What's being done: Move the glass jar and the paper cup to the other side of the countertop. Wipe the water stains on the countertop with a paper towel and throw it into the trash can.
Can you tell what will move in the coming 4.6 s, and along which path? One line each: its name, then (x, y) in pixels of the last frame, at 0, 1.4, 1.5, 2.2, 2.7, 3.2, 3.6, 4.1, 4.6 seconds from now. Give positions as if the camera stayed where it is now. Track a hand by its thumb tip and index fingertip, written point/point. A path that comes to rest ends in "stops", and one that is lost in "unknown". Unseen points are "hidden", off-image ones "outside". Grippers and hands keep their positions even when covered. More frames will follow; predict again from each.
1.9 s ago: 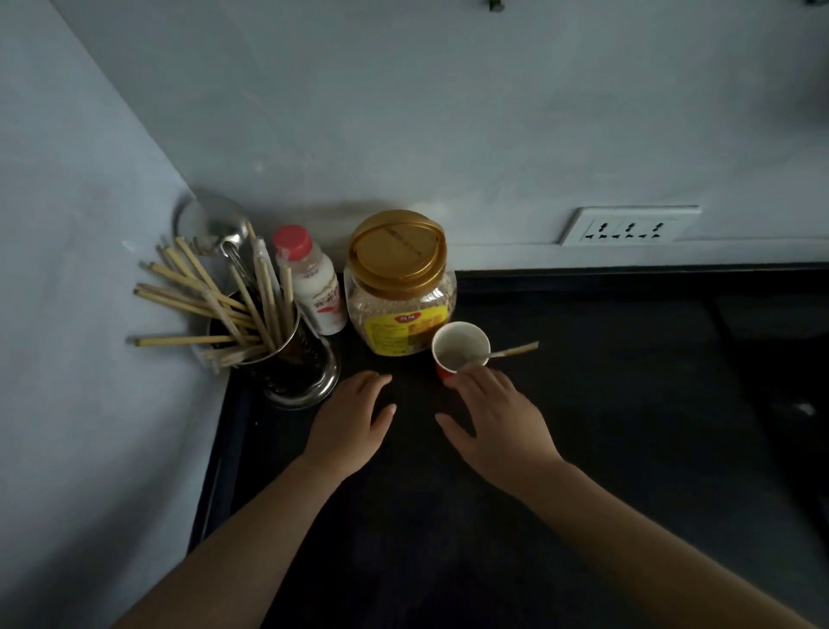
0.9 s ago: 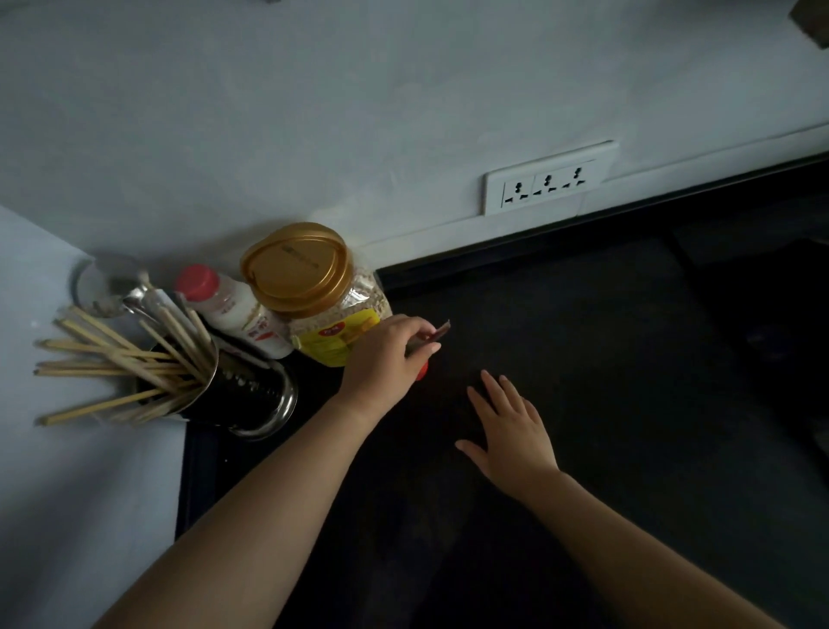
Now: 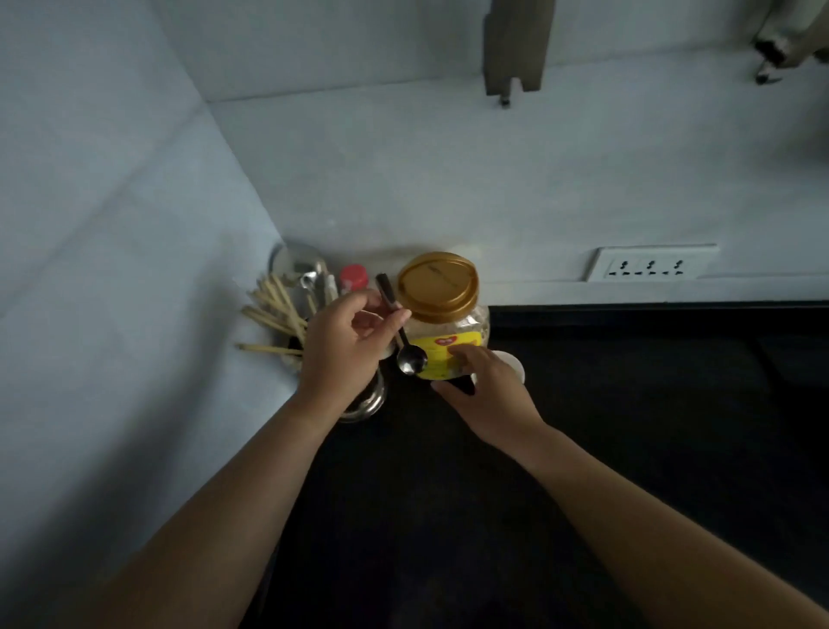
metal spoon: (399, 329) (340, 334) (337, 332) (344, 343) (345, 346) (345, 346) hidden hidden hidden
left hand: (406, 311)/(397, 310) (388, 466)/(377, 428) (389, 465)/(377, 427) (388, 464)/(378, 427) (386, 463)/(376, 431) (483, 561)/(484, 536) outside unknown
right hand: (435, 381)/(448, 341) (360, 305)/(359, 302) (355, 299)/(355, 296) (344, 323)/(341, 325) (387, 372)/(403, 343) (562, 605)/(572, 568) outside unknown

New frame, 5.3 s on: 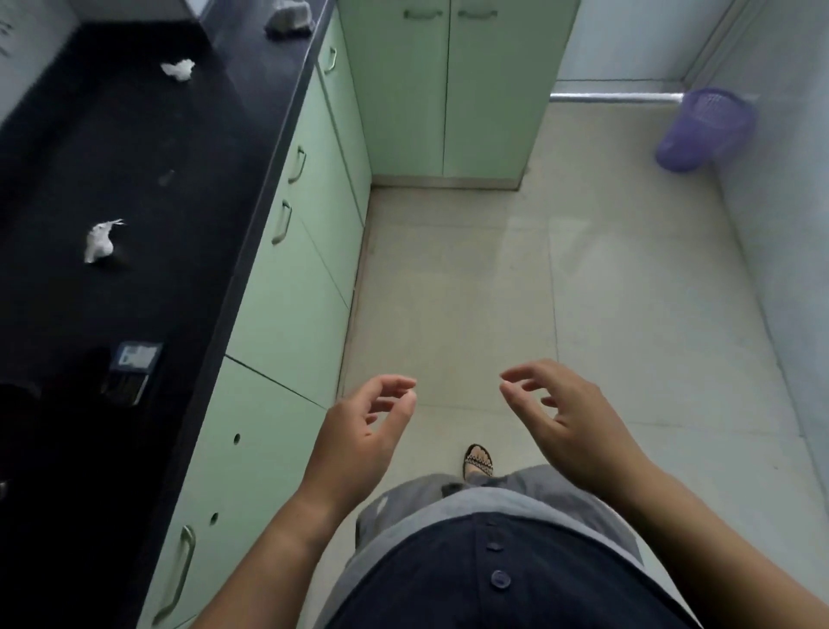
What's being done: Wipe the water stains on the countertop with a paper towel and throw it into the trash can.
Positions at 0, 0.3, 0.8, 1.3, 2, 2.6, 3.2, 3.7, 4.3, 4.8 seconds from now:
small crumpled white tissue: (177, 70) (177, 70) (177, 70) (177, 70) (176, 72) (212, 91) (149, 125) (62, 230) (97, 232) (108, 237)
long crumpled white tissue: (100, 241) (100, 241) (100, 241) (100, 241) (100, 241) (100, 241) (100, 241) (100, 241) (111, 252) (127, 256)
left hand: (410, 393)/(417, 388) (378, 284)/(383, 281) (263, 126)/(268, 125) (213, 112)/(212, 118) (236, 118)/(219, 123) (236, 118)/(216, 118) (187, 188)/(162, 192) (138, 271)/(112, 283) stops
right hand: (504, 385)/(497, 379) (453, 273)/(452, 280) (297, 84)/(302, 97) (208, 39)/(212, 50) (169, 70)/(157, 66) (215, 88)/(198, 91) (141, 123)/(127, 127) (66, 229)/(50, 235) (113, 247)/(99, 250) (123, 253)/(111, 258)

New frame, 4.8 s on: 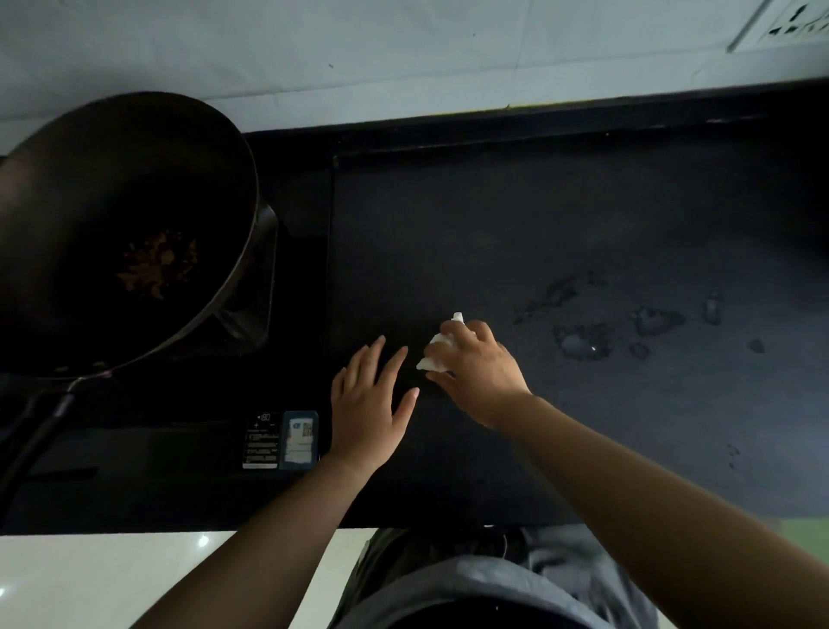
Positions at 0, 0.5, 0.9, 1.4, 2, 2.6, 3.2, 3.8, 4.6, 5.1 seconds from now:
small crumpled white tissue: (457, 323) (548, 403) outside outside hidden hidden hidden hidden hidden hidden
long crumpled white tissue: (437, 355) (522, 401) outside outside outside hidden hidden hidden outside outside
left hand: (413, 389)/(400, 353) (463, 393)/(448, 353) outside/(688, 586) outside outside unknown
right hand: (428, 369)/(427, 344) (520, 411)/(521, 389) outside outside unknown

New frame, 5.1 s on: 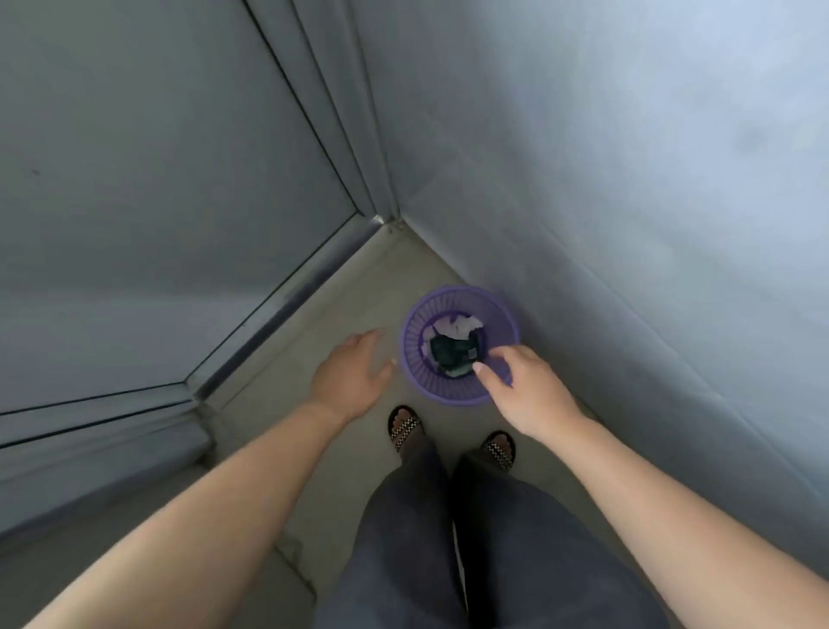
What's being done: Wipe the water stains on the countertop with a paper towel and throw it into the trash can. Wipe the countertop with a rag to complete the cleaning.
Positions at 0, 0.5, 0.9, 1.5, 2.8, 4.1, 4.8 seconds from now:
left hand: (393, 358)/(379, 327) (194, 564)/(245, 506) unknown
right hand: (475, 362)/(487, 349) outside/(536, 560) unknown

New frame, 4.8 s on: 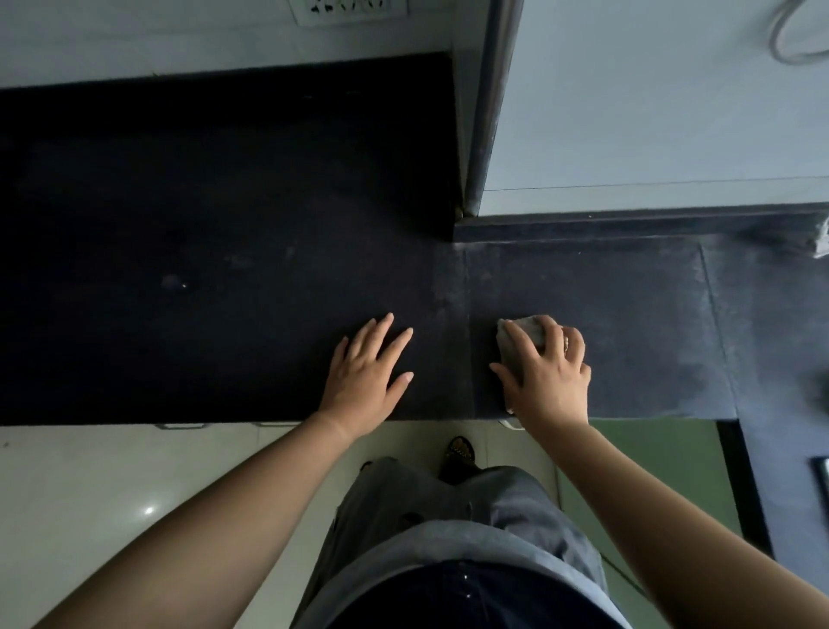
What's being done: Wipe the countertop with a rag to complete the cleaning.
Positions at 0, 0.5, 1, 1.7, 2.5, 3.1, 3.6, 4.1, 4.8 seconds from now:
gray cloth rag: (525, 350) (447, 346) (280, 328) (281, 321) (273, 277) (261, 275) (196, 298) (169, 283) (154, 321)
left hand: (408, 371)/(406, 327) (353, 374)/(351, 335) (181, 350)/(184, 318) (167, 345)/(174, 312) (173, 341)/(174, 308) (132, 315)/(128, 284) (106, 306)/(114, 272) (85, 327)/(101, 294) (87, 329)/(103, 298)
right hand: (496, 362)/(510, 323) (428, 355)/(431, 319) (257, 338)/(263, 314) (254, 335)/(263, 311) (251, 283)/(261, 262) (232, 274)/(247, 258) (168, 308)/(179, 286) (138, 289)/(154, 267) (114, 320)/(138, 297)

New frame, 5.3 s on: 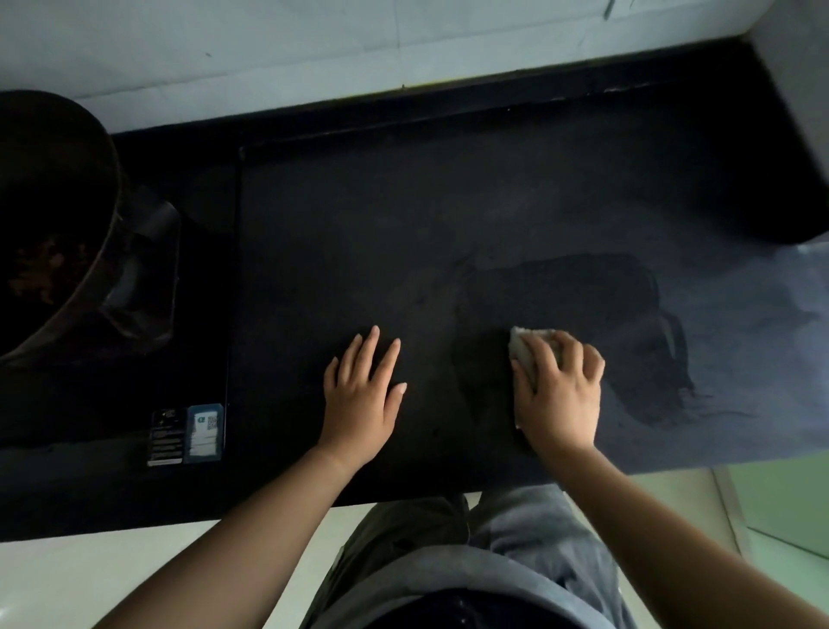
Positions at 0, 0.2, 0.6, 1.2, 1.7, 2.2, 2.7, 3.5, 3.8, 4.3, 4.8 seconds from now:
gray cloth rag: (534, 357) (518, 318) (472, 367) (436, 350) (496, 342) (543, 348) (558, 402) (812, 548) outside outside outside
left hand: (400, 384)/(394, 345) (399, 384)/(393, 345) (399, 384)/(394, 343) (389, 404)/(382, 361) (407, 433)/(401, 383) (422, 434)/(409, 382) (443, 446)/(420, 389) (653, 515)/(625, 453) outside outside outside
right hand: (520, 360)/(529, 337) (508, 313)/(521, 296) (466, 381)/(464, 357) (424, 365)/(426, 337) (484, 349)/(489, 326) (534, 349)/(545, 326) (549, 416)/(553, 386) (814, 526)/(813, 487) outside outside outside

